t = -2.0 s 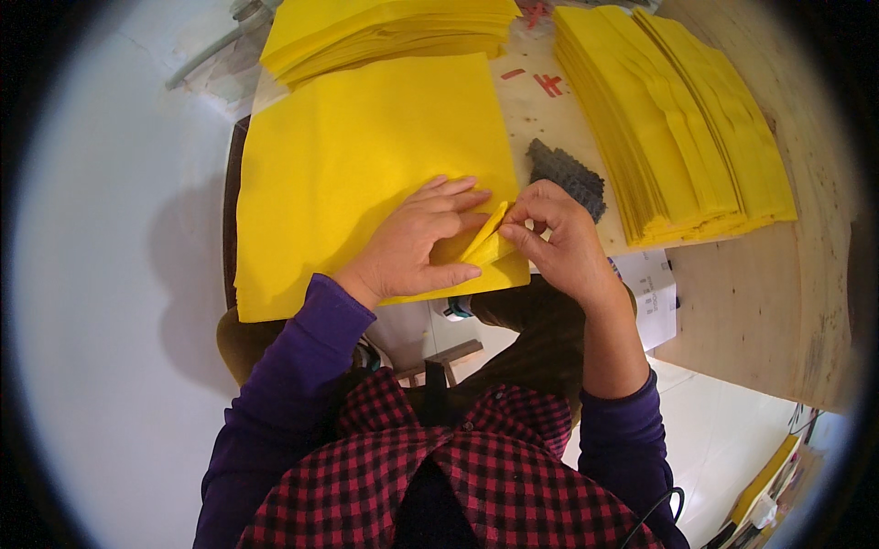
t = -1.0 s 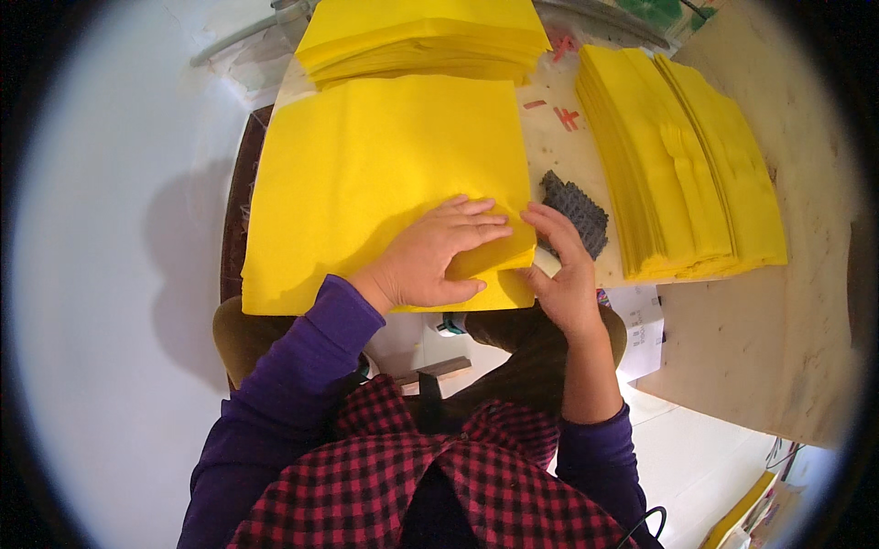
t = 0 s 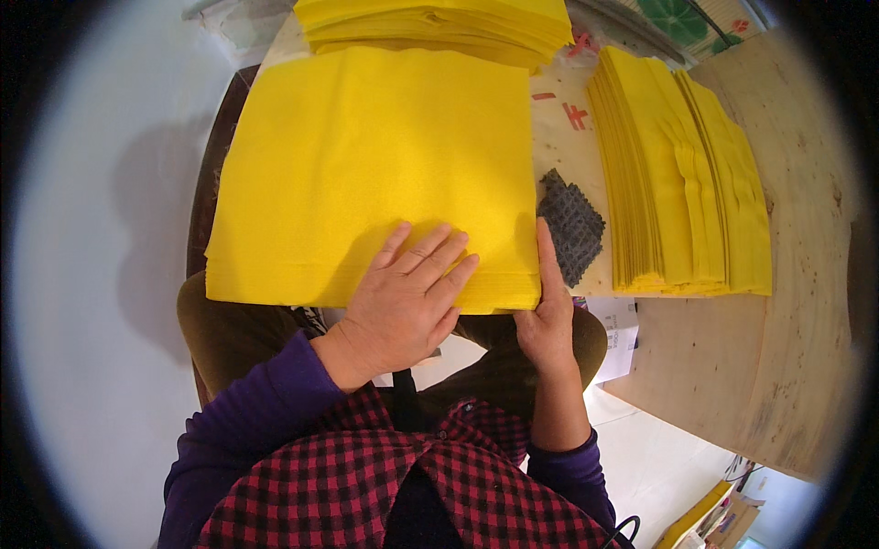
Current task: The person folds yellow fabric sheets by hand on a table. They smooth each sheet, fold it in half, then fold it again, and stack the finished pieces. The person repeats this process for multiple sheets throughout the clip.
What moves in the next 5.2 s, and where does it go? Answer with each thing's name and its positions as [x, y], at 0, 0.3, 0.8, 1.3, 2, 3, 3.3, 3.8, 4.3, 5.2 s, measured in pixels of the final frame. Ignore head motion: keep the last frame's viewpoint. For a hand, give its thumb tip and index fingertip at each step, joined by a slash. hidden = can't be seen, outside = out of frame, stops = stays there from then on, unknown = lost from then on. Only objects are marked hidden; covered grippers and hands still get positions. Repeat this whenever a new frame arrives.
left hand: [447, 310]/[468, 258] [449, 307]/[468, 261] [448, 303]/[470, 267] [447, 302]/[468, 267] [340, 294]/[364, 256] [379, 291]/[409, 254] [371, 288]/[409, 253] [383, 274]/[404, 249] stops
right hand: [508, 282]/[544, 222] [507, 283]/[544, 223] [526, 300]/[556, 244] [523, 300]/[513, 276] [521, 292]/[517, 277] [526, 272]/[520, 262] [530, 268]/[526, 258] [565, 272]/[569, 270] [564, 242]/[567, 237] [522, 269]/[523, 249]

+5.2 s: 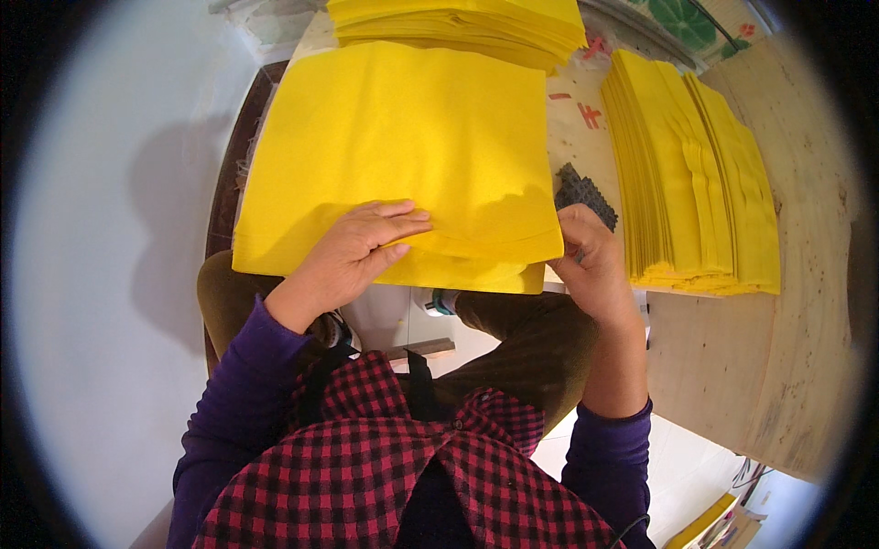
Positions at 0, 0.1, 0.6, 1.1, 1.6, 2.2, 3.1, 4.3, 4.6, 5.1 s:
yellow fabric sheets: [402, 158] [401, 158] [394, 160] [396, 159] [400, 162] [384, 160] [384, 158] [389, 157] stops
left hand: [408, 249]/[426, 226] [408, 252]/[426, 226] [411, 291]/[428, 226] [397, 269]/[428, 226] [394, 270]/[430, 230] [411, 265]/[432, 231] [409, 267]/[432, 228] [397, 261]/[427, 224] [394, 263]/[425, 225] [388, 262]/[422, 226]
right hand: [539, 253]/[541, 234] [539, 247]/[544, 232] [536, 222]/[544, 218] [549, 253]/[551, 243] [566, 281]/[570, 258] [455, 286]/[458, 244] [547, 271]/[529, 243] [533, 238]/[527, 225] [526, 248]/[534, 199] [526, 218]/[510, 162]

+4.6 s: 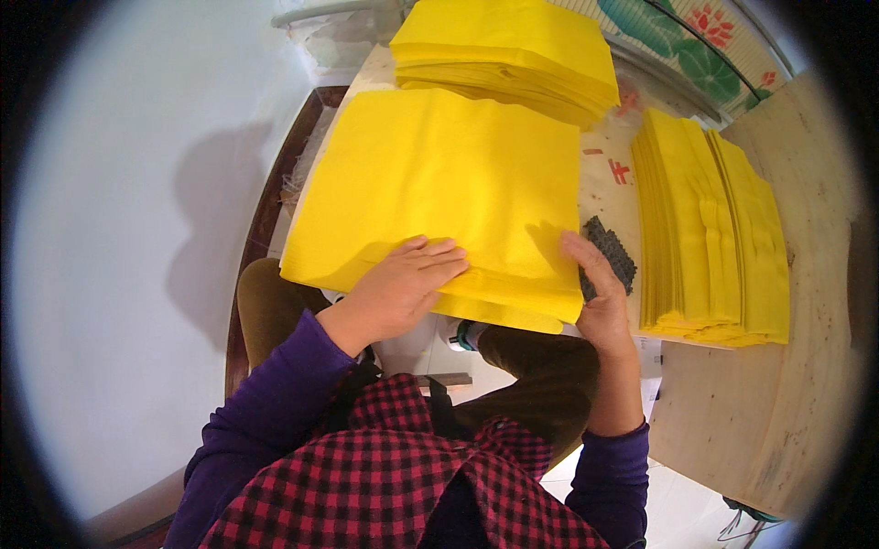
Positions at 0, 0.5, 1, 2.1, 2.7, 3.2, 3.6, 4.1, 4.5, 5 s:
yellow fabric sheets: [441, 196] [444, 194] [446, 194] [433, 194] [425, 190] [430, 180] [423, 183] [425, 189] [430, 189] [435, 190]
left hand: [432, 293]/[464, 262] [427, 291]/[461, 262] [423, 290]/[460, 261] [402, 279]/[430, 250] [312, 246]/[319, 214] [315, 213]/[314, 215] [299, 201]/[304, 208] [304, 218]/[314, 223] [304, 212]/[306, 228] [311, 212]/[315, 223]
right hand: [551, 292]/[563, 247] [553, 264]/[545, 212] [548, 266]/[523, 242] [552, 278]/[545, 266] [552, 277]/[548, 266] [566, 265]/[561, 254] [576, 252]/[572, 250] [569, 252]/[567, 246] [570, 246]/[570, 241] [564, 249]/[566, 246]

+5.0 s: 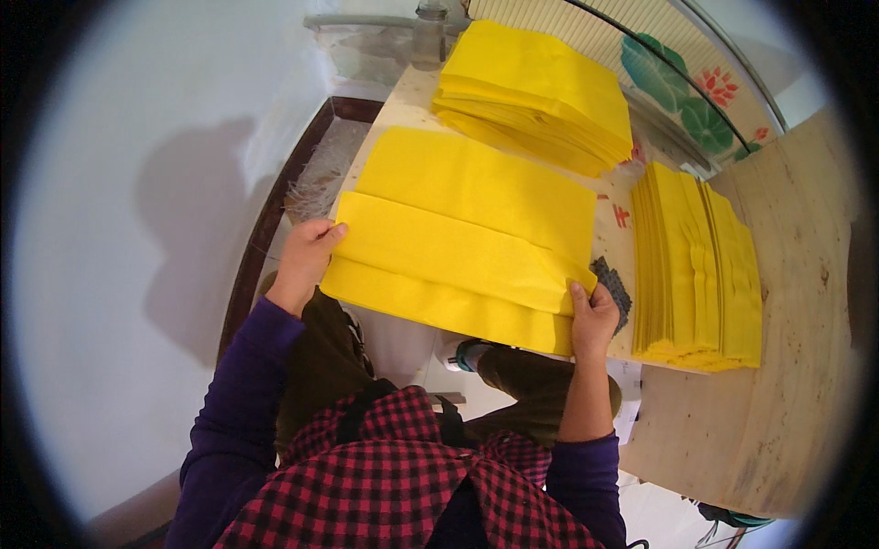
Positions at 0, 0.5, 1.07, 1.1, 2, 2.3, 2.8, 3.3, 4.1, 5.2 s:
left hand: [343, 227]/[345, 237] [345, 229]/[342, 238] [348, 229]/[340, 234] [348, 230]/[340, 234] [352, 226]/[340, 227] [351, 226]/[340, 226] [512, 274]/[514, 236] [399, 230]/[381, 191] [385, 229]/[368, 188] unknown
right hand: [574, 283]/[575, 281] [575, 282]/[576, 281] [570, 284]/[585, 279] [570, 285]/[586, 278] [439, 255]/[475, 217] [523, 275]/[560, 248] [525, 276]/[562, 247] [524, 276]/[562, 248] [470, 275]/[509, 242] [528, 287]/[568, 262]

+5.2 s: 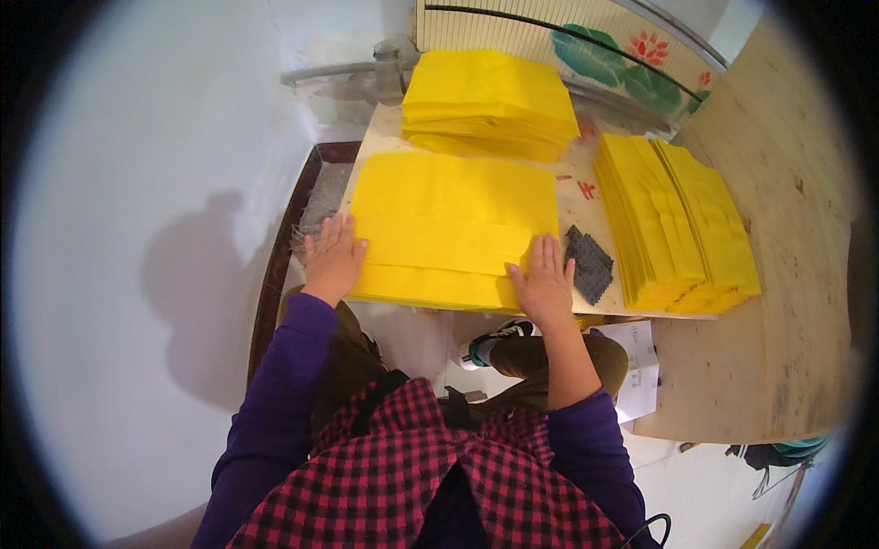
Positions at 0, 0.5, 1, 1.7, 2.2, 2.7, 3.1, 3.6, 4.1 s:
right hand: [511, 265]/[542, 237] [513, 278]/[539, 247] [572, 295]/[554, 291] [568, 267]/[570, 264] [563, 237]/[565, 232] [550, 201]/[549, 203] [550, 204]/[551, 203] stops

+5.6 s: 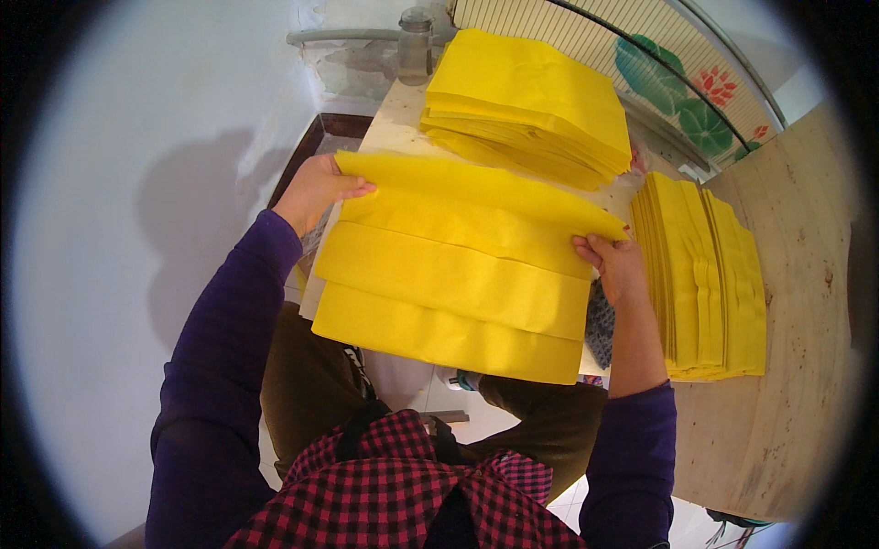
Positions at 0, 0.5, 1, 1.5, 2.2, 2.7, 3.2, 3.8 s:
yellow fabric sheets: [464, 244] [459, 257] stops
left hand: [362, 179]/[370, 170] [353, 215]/[357, 208] [332, 204]/[339, 203] [454, 209]/[457, 181] [476, 249]/[481, 223] [467, 244]/[475, 216] stops
right hand: [590, 234]/[588, 223] [580, 269]/[580, 261] [575, 272]/[576, 267] [568, 272]/[571, 267] [565, 276]/[569, 271] [587, 264]/[580, 254] [577, 247]/[582, 233] [589, 247]/[590, 234]

